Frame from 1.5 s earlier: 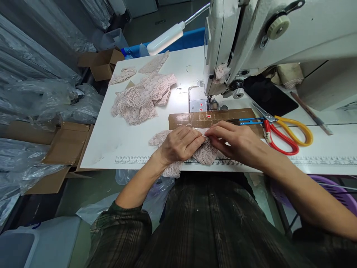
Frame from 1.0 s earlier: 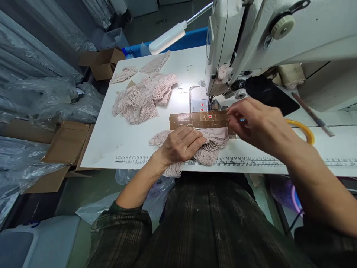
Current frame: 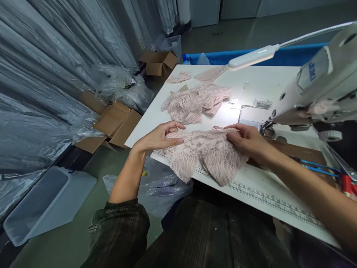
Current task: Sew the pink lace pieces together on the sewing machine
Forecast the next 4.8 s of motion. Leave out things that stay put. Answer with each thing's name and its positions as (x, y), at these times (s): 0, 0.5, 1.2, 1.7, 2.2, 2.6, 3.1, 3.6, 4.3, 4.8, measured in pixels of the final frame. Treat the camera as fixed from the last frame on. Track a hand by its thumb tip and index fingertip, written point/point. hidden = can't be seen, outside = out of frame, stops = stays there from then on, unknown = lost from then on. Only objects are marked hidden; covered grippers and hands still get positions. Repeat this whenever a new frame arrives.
pink lace piece: (201, 151) (188, 136) stops
pink lace piece: (198, 100) (198, 100) (201, 91) (253, 203) (256, 178) (256, 179) (288, 198) stops
red and yellow handled scissors: (347, 182) (347, 182) (347, 182) (347, 182) (347, 182) (347, 182) (347, 182) (347, 182) (347, 182) outside
left hand: (184, 143)/(186, 132) (186, 104)/(183, 100) (192, 68)/(188, 76) (278, 192)/(261, 188) (237, 147)/(237, 154) (245, 167)/(251, 156) (285, 194)/(290, 183) (284, 187)/(301, 182) (285, 185)/(271, 180) (285, 184)/(269, 177)
right hand: (225, 136)/(223, 135) (223, 135)/(223, 124) (261, 165)/(251, 154) (271, 205)/(252, 182) (277, 163)/(269, 154) (279, 159)/(275, 148) (313, 195)/(311, 191) (302, 191)/(291, 188) (316, 188)/(312, 187) outside

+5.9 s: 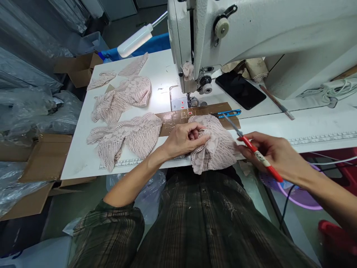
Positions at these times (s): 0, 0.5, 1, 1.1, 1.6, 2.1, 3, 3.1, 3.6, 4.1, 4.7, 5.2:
pink lace piece: (212, 144) (211, 142) (206, 144) (206, 144) (206, 143) (204, 145) (200, 145) (200, 146) (199, 151) (204, 152) (211, 143) (212, 140)
red and yellow handled scissors: (254, 150) (267, 131) stops
left hand: (209, 139)/(205, 132) (196, 155)/(193, 159) (187, 150)/(180, 155) (186, 149)/(181, 153) (189, 152)/(182, 148) (187, 152)/(180, 148) (178, 147)/(178, 146) (174, 144)/(180, 146) (187, 158)/(183, 140) (202, 168)/(206, 154) (216, 147)/(217, 135) (217, 144)/(223, 134)
right hand: (236, 152)/(238, 149) (248, 131)/(241, 122) (213, 96)/(211, 101) (213, 98)/(211, 100) (218, 97)/(213, 96) (246, 152)/(245, 156) (216, 111)/(213, 107) (226, 114)/(222, 107) (188, 157)/(178, 137) (198, 145)/(187, 135) (220, 150)/(215, 148) (223, 144)/(224, 146)

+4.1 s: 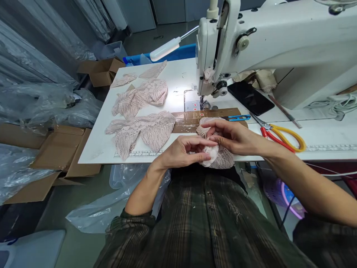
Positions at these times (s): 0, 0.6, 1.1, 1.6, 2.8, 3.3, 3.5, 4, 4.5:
pink lace piece: (215, 146) (222, 140) (223, 137) (222, 137) (216, 136) (221, 135) (224, 139) (217, 142) (214, 141)
black smartphone: (251, 98) (251, 98) (251, 98) (251, 98) (246, 96) (245, 94) (251, 97) stops
left hand: (213, 159)/(217, 147) (226, 143)/(228, 133) (227, 142)/(233, 133) (228, 140)/(233, 133) (195, 131)/(192, 117) (202, 134)/(206, 122) (205, 130)/(216, 117) (196, 125)/(200, 121) (207, 127)/(202, 120)
right hand: (211, 139)/(200, 130) (231, 145)/(226, 143) (233, 141)/(233, 144) (231, 140)/(234, 143) (238, 101)/(253, 88) (230, 107)/(247, 84) (212, 140)/(205, 119) (204, 128)/(204, 125) (206, 138)/(202, 132)

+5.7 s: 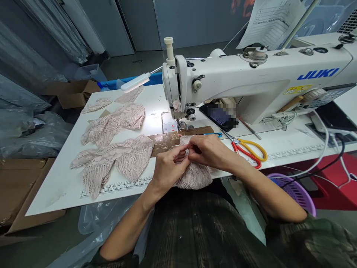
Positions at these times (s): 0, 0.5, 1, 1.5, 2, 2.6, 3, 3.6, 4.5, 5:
left hand: (190, 157)/(191, 146) (190, 155)/(186, 145) (186, 156)/(186, 145) (187, 157)/(187, 147) (187, 158)/(187, 148) (187, 158)/(187, 147) (187, 158)/(187, 149) (186, 159)/(187, 148) (186, 158)/(184, 155) (186, 158)/(184, 153)
right hand: (193, 152)/(193, 154) (192, 150)/(190, 150) (191, 149)/(191, 154) (190, 151)/(192, 154) (189, 151)/(191, 154) (190, 156)/(187, 157) (188, 154)/(188, 154) (191, 152)/(191, 154) (243, 151)/(240, 144) (240, 153)/(243, 135)

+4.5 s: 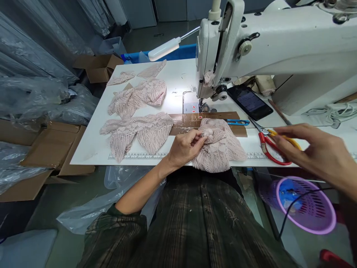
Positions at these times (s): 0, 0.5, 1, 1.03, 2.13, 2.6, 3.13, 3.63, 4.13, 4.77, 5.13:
pink lace piece: (216, 145) (218, 145) (214, 145) (214, 145) (216, 145) (217, 145) (216, 145) (217, 145) (218, 145) (211, 147) (203, 145)
red and yellow handled scissors: (274, 141) (275, 141) (232, 151) (232, 151) hidden (243, 156) (232, 160) (232, 165) (269, 139) (272, 138) (272, 138)
left hand: (206, 139)/(203, 137) (205, 140)/(203, 134) (204, 139)/(204, 135) (204, 140)/(204, 135) (205, 141)/(204, 137) (205, 141)/(205, 137) (204, 141)/(205, 136) (205, 142)/(205, 138) (204, 138)/(202, 129) (199, 133)/(197, 131) (190, 132)/(190, 123)
right hand: (273, 142)/(271, 134) (269, 144)/(278, 124) (231, 154)/(231, 139) (231, 154)/(231, 139) unknown

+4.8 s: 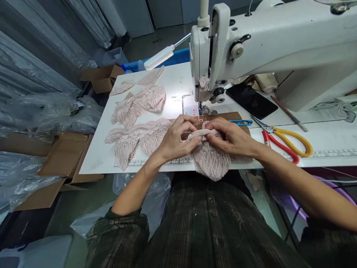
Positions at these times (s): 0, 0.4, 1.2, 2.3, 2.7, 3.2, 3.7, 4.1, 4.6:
pink lace piece: (213, 151) (205, 149) (211, 150) (205, 147) (197, 149) (195, 152) (199, 152) (193, 151) (192, 153)
left hand: (200, 138)/(198, 136) (190, 137)/(190, 128) (206, 142)/(196, 131) (169, 146)/(165, 135) (159, 147)/(163, 135) (201, 128)/(203, 125) (204, 146)/(211, 134) (201, 136)/(204, 126) (199, 138)/(206, 130)
right hand: (207, 138)/(205, 136) (201, 132)/(204, 137) (210, 144)/(206, 143) (228, 129)/(222, 124) (213, 134)/(214, 120) (208, 133)/(209, 131) (207, 128)/(204, 115) (206, 133)/(202, 132) (207, 132)/(206, 135)

